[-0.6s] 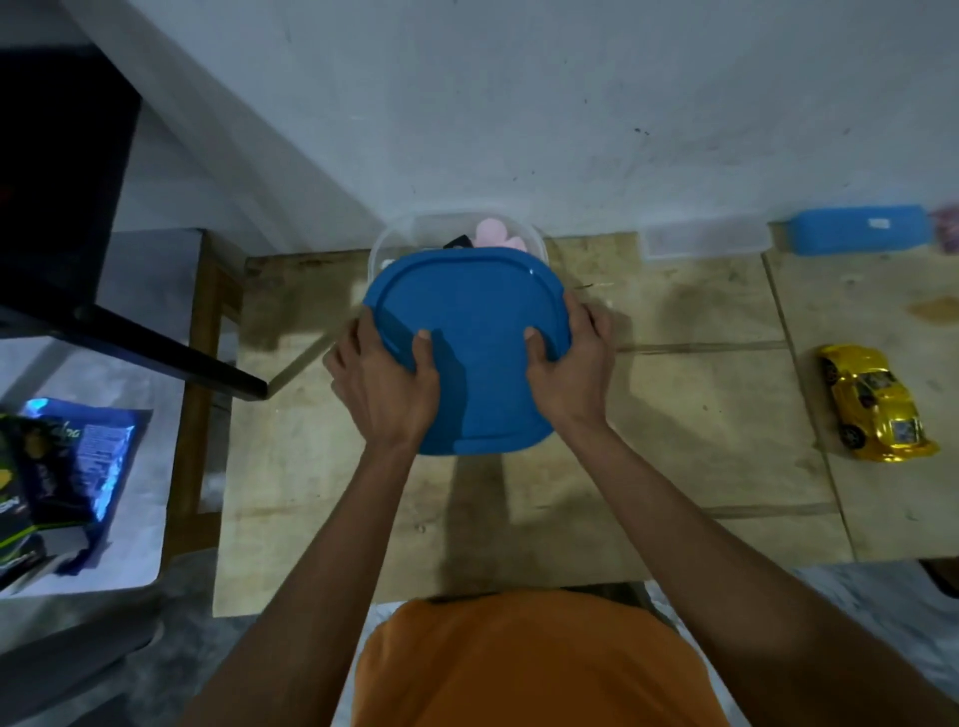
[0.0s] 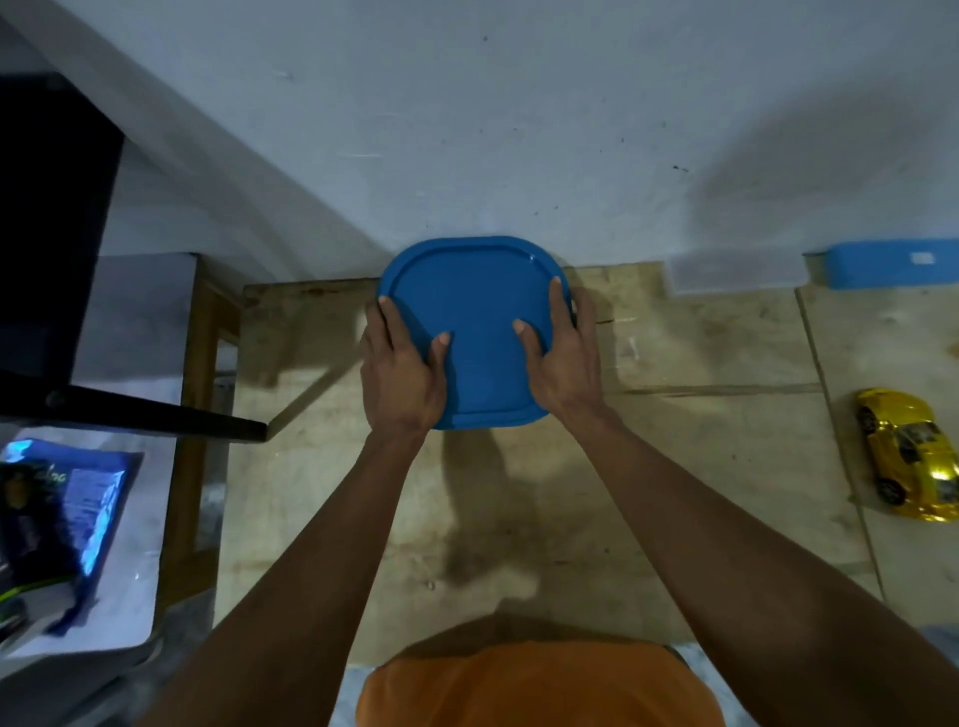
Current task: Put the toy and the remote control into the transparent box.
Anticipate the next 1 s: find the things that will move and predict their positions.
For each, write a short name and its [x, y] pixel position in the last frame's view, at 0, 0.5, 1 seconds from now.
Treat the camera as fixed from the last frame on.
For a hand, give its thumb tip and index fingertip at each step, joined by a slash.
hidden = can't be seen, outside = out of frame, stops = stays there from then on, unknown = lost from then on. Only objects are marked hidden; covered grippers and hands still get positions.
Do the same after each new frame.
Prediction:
left hand: [444, 331]/[380, 302] [472, 330]/[406, 293] [482, 337]/[408, 294]

